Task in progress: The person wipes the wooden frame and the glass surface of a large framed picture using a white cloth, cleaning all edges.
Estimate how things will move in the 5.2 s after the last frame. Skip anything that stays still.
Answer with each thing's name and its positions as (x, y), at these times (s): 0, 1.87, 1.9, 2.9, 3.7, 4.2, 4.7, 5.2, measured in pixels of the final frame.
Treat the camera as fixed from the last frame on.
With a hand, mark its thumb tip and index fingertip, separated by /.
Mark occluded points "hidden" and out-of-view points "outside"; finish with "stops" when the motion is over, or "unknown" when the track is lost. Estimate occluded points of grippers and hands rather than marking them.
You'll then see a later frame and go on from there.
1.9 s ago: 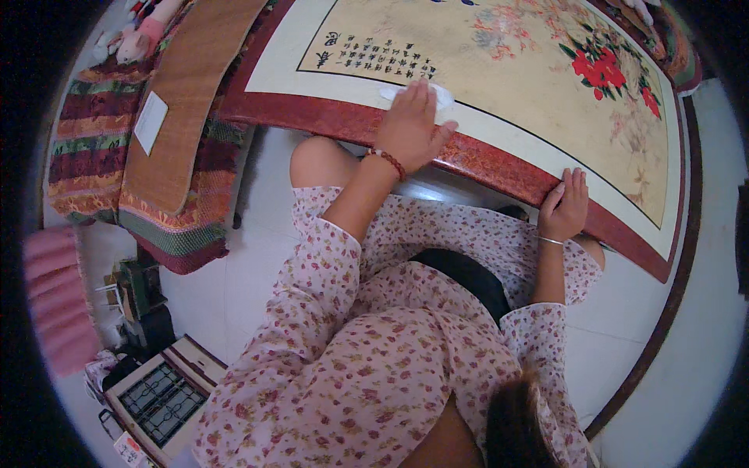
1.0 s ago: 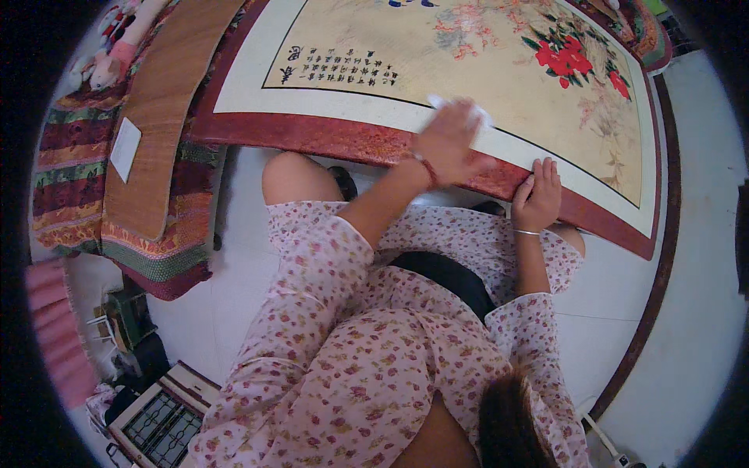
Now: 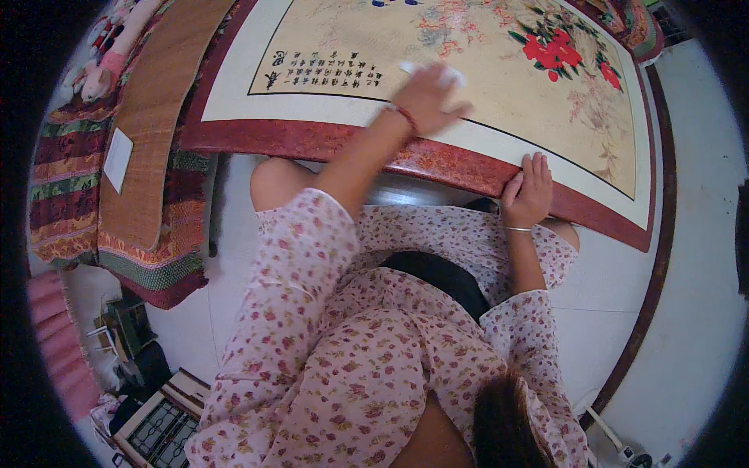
white cloth: (434, 73) (357, 100) (375, 104) (344, 111) (309, 95) (458, 130) (253, 119) (433, 157)
left hand: (458, 113)/(446, 80) (396, 136)/(374, 97) (411, 146)/(390, 103) (383, 149)/(365, 107) (324, 118)/(312, 94) (483, 185)/(478, 139) (281, 139)/(268, 119) (454, 202)/(450, 161)
right hand: (517, 173)/(525, 154) (581, 434)/(479, 455) (579, 436)/(475, 455) (567, 163)/(549, 169) (544, 156)/(543, 167) stops

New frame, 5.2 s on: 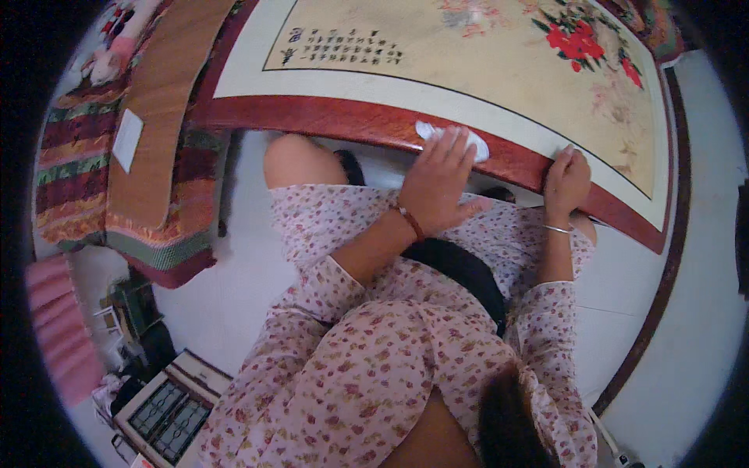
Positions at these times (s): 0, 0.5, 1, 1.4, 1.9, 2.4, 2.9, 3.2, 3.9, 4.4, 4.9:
white cloth: (453, 139) (225, 95) (502, 120) (274, 51) (496, 106) (536, 112) (570, 119) (484, 108) (488, 79) (554, 75) (488, 36)
left hand: (473, 187)/(470, 144) (239, 95)/(232, 86) (512, 174)/(513, 131) (308, 61)/(297, 45) (518, 159)/(511, 113) (507, 180)/(530, 152) (526, 466)/(543, 455) (547, 316)/(554, 295) (357, 56)/(339, 37) (358, 56)/(342, 38) (352, 59)/(341, 40)
right hand: (566, 147)/(564, 159) (563, 147)/(561, 159) (563, 146)/(561, 157) (563, 148)/(562, 160) (562, 144)/(562, 156) (482, 149)/(486, 132) (567, 135)/(571, 122) (499, 133)/(494, 115) (507, 107)/(496, 85) (555, 89)/(552, 82) (503, 51)/(498, 42)

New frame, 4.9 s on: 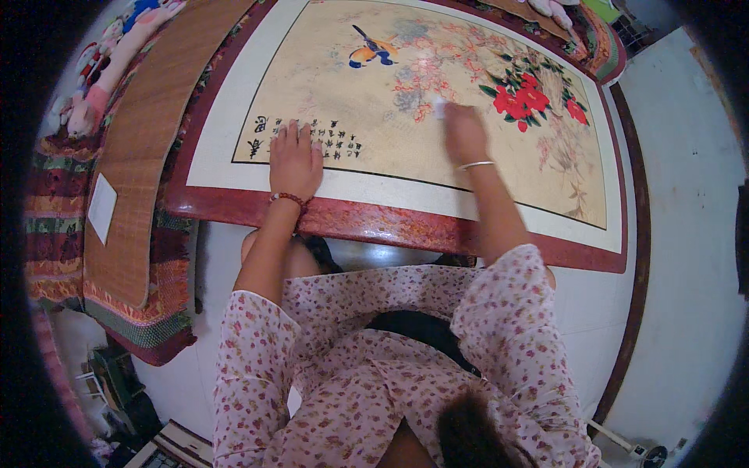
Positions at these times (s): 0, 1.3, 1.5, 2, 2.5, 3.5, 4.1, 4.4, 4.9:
white cloth: (440, 108) (426, 94) (444, 170) (390, 131) (340, 100) (464, 217) (430, 220) (536, 215) (438, 217)
right hand: (454, 122)/(450, 113) (434, 109)/(433, 103) (462, 183)/(455, 173) (550, 162)/(558, 161) (355, 112)/(357, 109) (484, 229)/(481, 217) (439, 238)/(436, 222) (537, 236)/(537, 222) (460, 237)/(453, 221)

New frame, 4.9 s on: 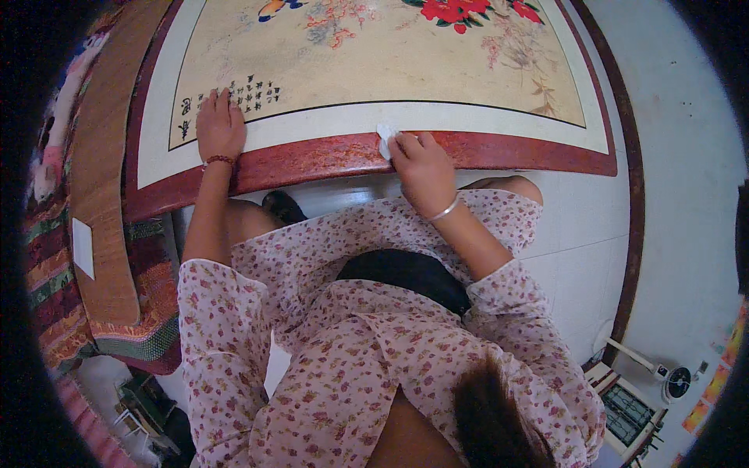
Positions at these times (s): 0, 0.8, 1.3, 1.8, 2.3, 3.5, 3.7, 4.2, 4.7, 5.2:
white cloth: (386, 140) (397, 153) (438, 154) (492, 94) (490, 99) (429, 131) (473, 116) (457, 127) (413, 124) (564, 136)
right hand: (416, 156)/(404, 141) (430, 164)/(416, 149) (457, 174)/(450, 158) (492, 113)/(493, 108) (491, 125)/(488, 111) (428, 150)/(428, 128) (474, 142)/(478, 121) (451, 146)/(454, 122) (415, 145)/(413, 123) (552, 140)/(556, 135)

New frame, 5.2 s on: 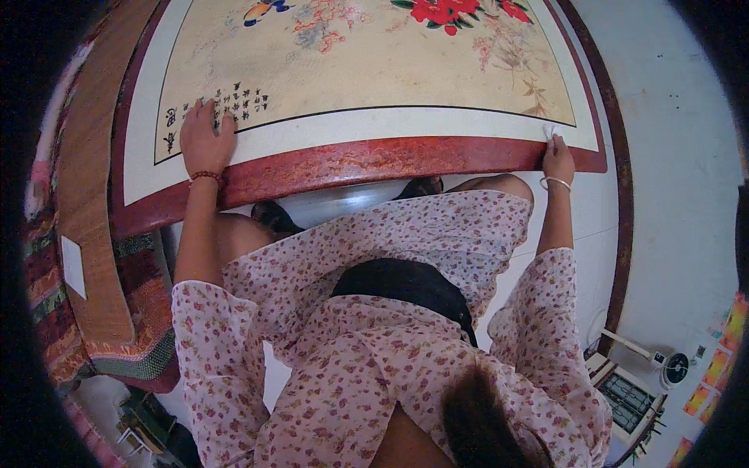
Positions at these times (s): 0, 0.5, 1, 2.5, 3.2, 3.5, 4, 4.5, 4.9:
white cloth: (551, 133) (476, 139) (476, 143) (341, 156) (317, 154) (436, 99) (398, 118) (403, 130) (333, 136)
right hand: (539, 138)/(543, 132) (480, 159)/(480, 141) (474, 162)/(471, 151) (360, 167)/(353, 162) (335, 160)/(332, 157) (434, 116)/(426, 99) (395, 154)/(393, 124) (390, 167)/(395, 129) (319, 186)/(332, 137)

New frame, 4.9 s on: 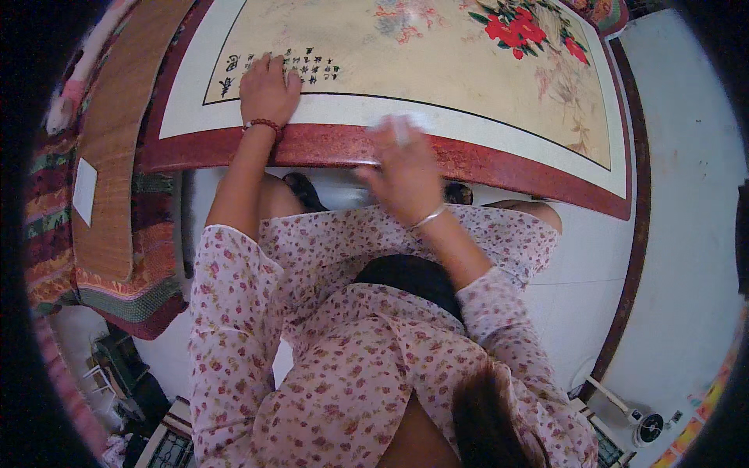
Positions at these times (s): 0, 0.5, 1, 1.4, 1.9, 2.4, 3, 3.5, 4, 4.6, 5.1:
white cloth: (396, 124) (537, 162) (450, 156) (438, 137) (476, 169) (428, 134) (424, 120) (421, 93) (429, 107) (473, 105) (491, 150)
right hand: (370, 167)/(393, 124) (501, 178)/(516, 152) (437, 195)/(437, 158) (402, 179)/(420, 137) (455, 213)/(456, 174) (405, 179)/(414, 137) (398, 169)/(412, 128) (385, 135)/(407, 98) (393, 151)/(413, 111) (442, 135)/(458, 105) (459, 176)/(478, 144)

